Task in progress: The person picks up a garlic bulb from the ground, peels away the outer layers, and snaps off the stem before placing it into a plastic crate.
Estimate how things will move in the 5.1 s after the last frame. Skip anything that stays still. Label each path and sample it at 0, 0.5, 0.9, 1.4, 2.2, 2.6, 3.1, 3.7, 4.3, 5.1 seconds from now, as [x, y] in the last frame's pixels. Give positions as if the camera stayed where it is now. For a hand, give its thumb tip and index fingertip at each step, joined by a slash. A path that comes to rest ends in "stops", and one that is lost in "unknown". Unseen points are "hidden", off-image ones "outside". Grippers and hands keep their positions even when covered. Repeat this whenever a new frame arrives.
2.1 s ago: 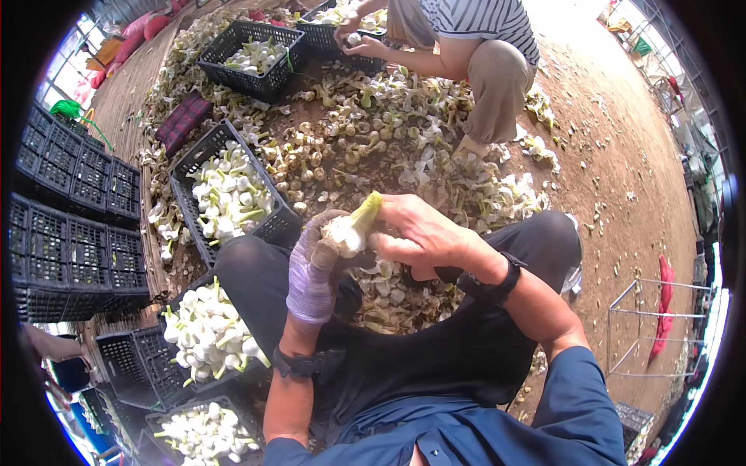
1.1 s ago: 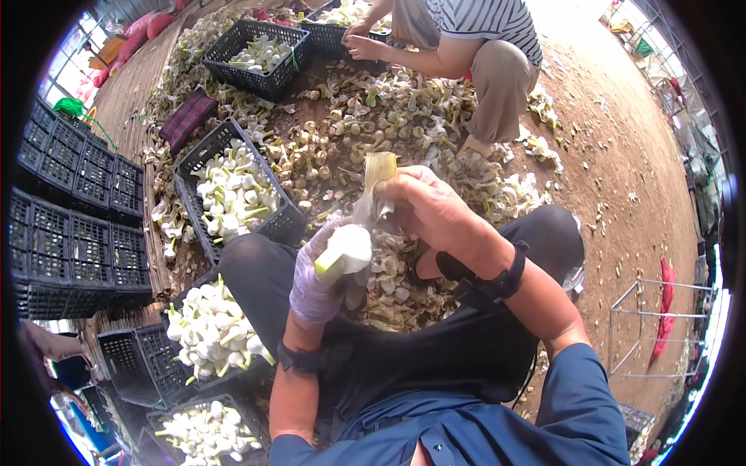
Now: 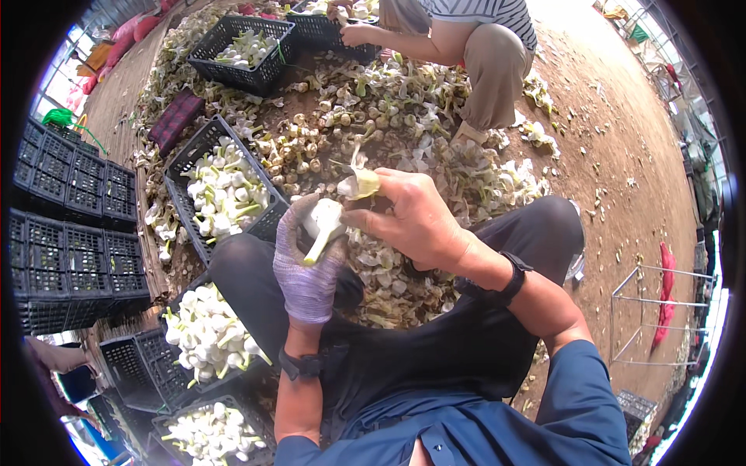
garlic bulb with green stem: [324, 220] [327, 221] [315, 222] [318, 218] [321, 229] [313, 237] [291, 247] [277, 260] [277, 264] [240, 273]
left hand: [343, 237]/[312, 199] [341, 242]/[314, 199] [311, 236]/[298, 189] [327, 227]/[298, 200] [321, 250]/[303, 208] [310, 257]/[290, 203] [297, 264]/[283, 218] [282, 270]/[270, 233] [276, 278]/[268, 233] [235, 289]/[233, 237]
right hand: [351, 219]/[356, 199] [353, 212]/[358, 199] [372, 181]/[380, 171] [346, 222]/[354, 212] [345, 221]/[354, 199] [317, 210]/[332, 203] [307, 258]/[322, 239] [300, 257]/[314, 239] [295, 261]/[300, 253] [273, 267]/[262, 245]

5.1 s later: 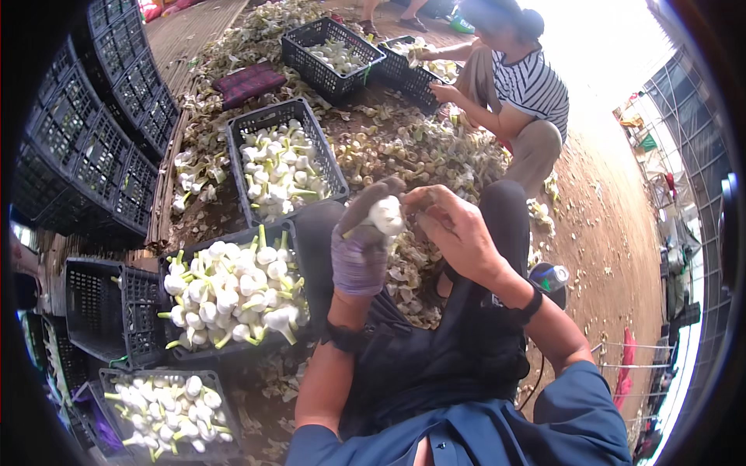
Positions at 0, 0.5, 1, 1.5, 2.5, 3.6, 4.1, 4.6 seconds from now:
garlic bulb with green stem: [386, 216] [283, 162] hidden hidden hidden hidden hidden hidden
left hand: [380, 227]/[388, 186] [275, 183]/[259, 150] [363, 176]/[333, 172] [343, 185]/[309, 167] [342, 208]/[319, 184] [491, 260]/[493, 223] [490, 270]/[504, 240] [498, 272]/[504, 237]
right hand: [418, 220]/[413, 201] [498, 155]/[487, 148] [409, 200]/[414, 195] [403, 253]/[403, 247] [430, 305]/[427, 295] [504, 259]/[498, 248] [505, 254]/[492, 258] [511, 254]/[503, 256]

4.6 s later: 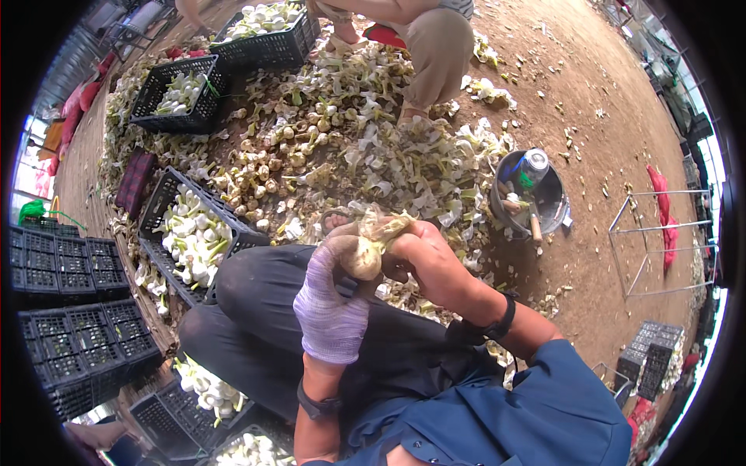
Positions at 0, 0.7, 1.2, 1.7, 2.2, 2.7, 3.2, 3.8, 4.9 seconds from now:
small garlic bulb with stem: [364, 257] [364, 259] [354, 239] [341, 259] [327, 275] [311, 273] [315, 267] [333, 261] [319, 256]
left hand: [382, 276]/[352, 239] [379, 277]/[349, 243] [356, 263]/[331, 225] [315, 253]/[333, 232] [289, 274]/[323, 236] [323, 276]/[315, 243] [329, 273]/[306, 230] [359, 272]/[315, 240] [299, 277]/[294, 221]
right hand: [391, 240]/[376, 255] [384, 243]/[369, 248] [370, 238]/[353, 234] [366, 263]/[348, 254] [362, 270]/[348, 272] [350, 255]/[340, 266] [376, 179]/[367, 181] [363, 257]/[365, 242] [341, 230]/[349, 216]

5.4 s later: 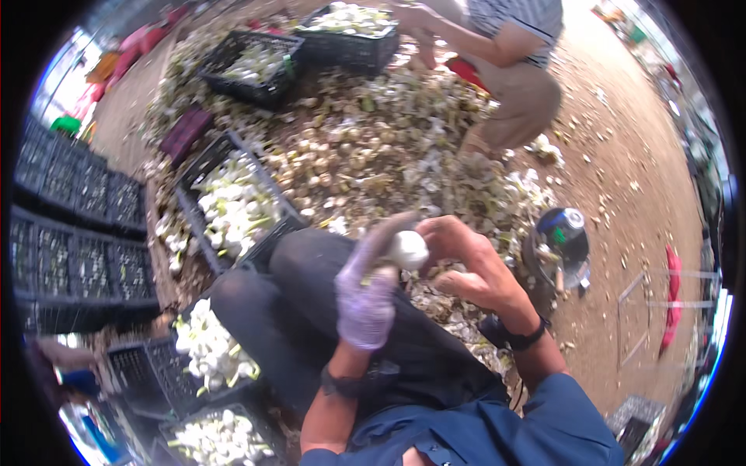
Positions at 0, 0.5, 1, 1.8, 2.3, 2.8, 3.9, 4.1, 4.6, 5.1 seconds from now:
small garlic bulb with stem: [407, 249] [403, 244] [278, 179] hidden hidden hidden hidden hidden hidden hidden
large garlic bulb with thick stem: hidden hidden hidden [369, 161] [345, 169] [352, 207] [381, 232] [373, 227] [359, 230] [344, 231]
left hand: [398, 265]/[404, 221] [421, 267]/[391, 213] [354, 299]/[317, 261] [313, 262]/[302, 245] [269, 242]/[264, 243] [371, 231]/[337, 188] [405, 256]/[364, 207] [400, 256]/[352, 204] [370, 253]/[352, 201] [346, 240]/[333, 205]
right hand: [428, 269]/[429, 234] [414, 225]/[397, 218] [294, 164]/[293, 168] [368, 161]/[371, 157] [358, 166]/[354, 161] [391, 205]/[379, 170] [416, 234]/[404, 218] [401, 234]/[387, 223] [380, 248]/[372, 225] [380, 240]/[376, 233]

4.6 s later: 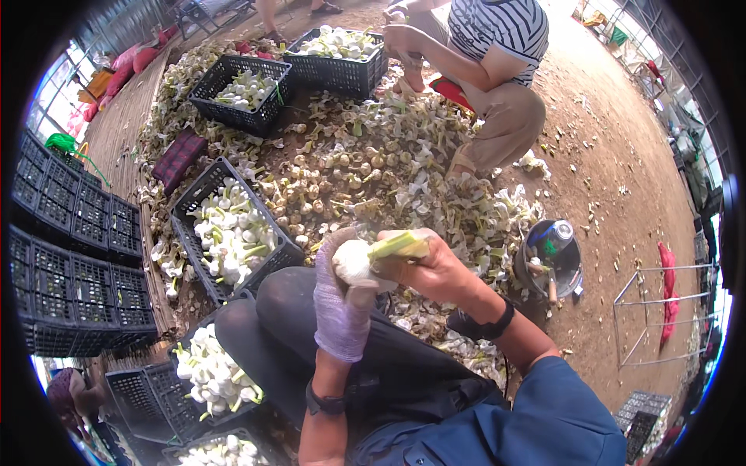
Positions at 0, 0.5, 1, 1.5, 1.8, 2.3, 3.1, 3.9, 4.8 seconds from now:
large garlic bulb with thick stem: [356, 261] [342, 263] [335, 264] [355, 269] [369, 270] [349, 249] [368, 260] [286, 230] [211, 312]
left hand: [368, 284]/[347, 232] [345, 273]/[329, 237] [343, 273]/[333, 238] [372, 272]/[349, 234] [392, 274]/[359, 234] [339, 266]/[332, 226] [356, 285]/[352, 236] [336, 288]/[321, 240] [227, 322]/[179, 306]
right hand: [377, 277]/[367, 255] [376, 270]/[372, 263] [394, 241]/[380, 247] [389, 262]/[390, 237] [393, 267]/[398, 255] [386, 263]/[386, 253] [364, 268]/[362, 238] [282, 223]/[296, 231] [212, 311]/[219, 278]

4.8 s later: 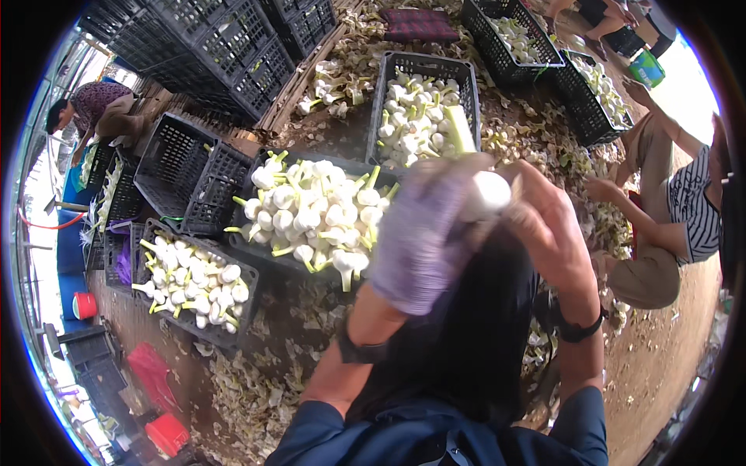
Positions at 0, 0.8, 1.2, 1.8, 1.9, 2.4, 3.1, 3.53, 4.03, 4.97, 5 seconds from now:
large garlic bulb with thick stem: [483, 193] [353, 267] hidden hidden hidden hidden hidden hidden hidden hidden hidden
garlic bulb with stem: hidden hidden [552, 216] [549, 201] [558, 205] [594, 277] [589, 288] [584, 291] [584, 281] stops
left hand: [476, 214]/[471, 154] [353, 275]/[351, 257] [334, 284]/[331, 270] [387, 182]/[367, 158] [446, 171]/[427, 141] [591, 302]/[591, 250] [578, 296]/[601, 290] [576, 313]/[597, 273] [575, 302]/[598, 261] [597, 290]/[584, 255] [601, 292]/[588, 259]
right hand: [506, 201]/[505, 174] [544, 241]/[541, 250] [553, 218]/[561, 217] [561, 208]/[558, 205] [575, 213]/[569, 208] [613, 292]/[621, 273] [600, 295]/[590, 299] [600, 305]/[595, 292] [597, 288]/[579, 278] [600, 309]/[592, 296] [598, 310]/[592, 295]

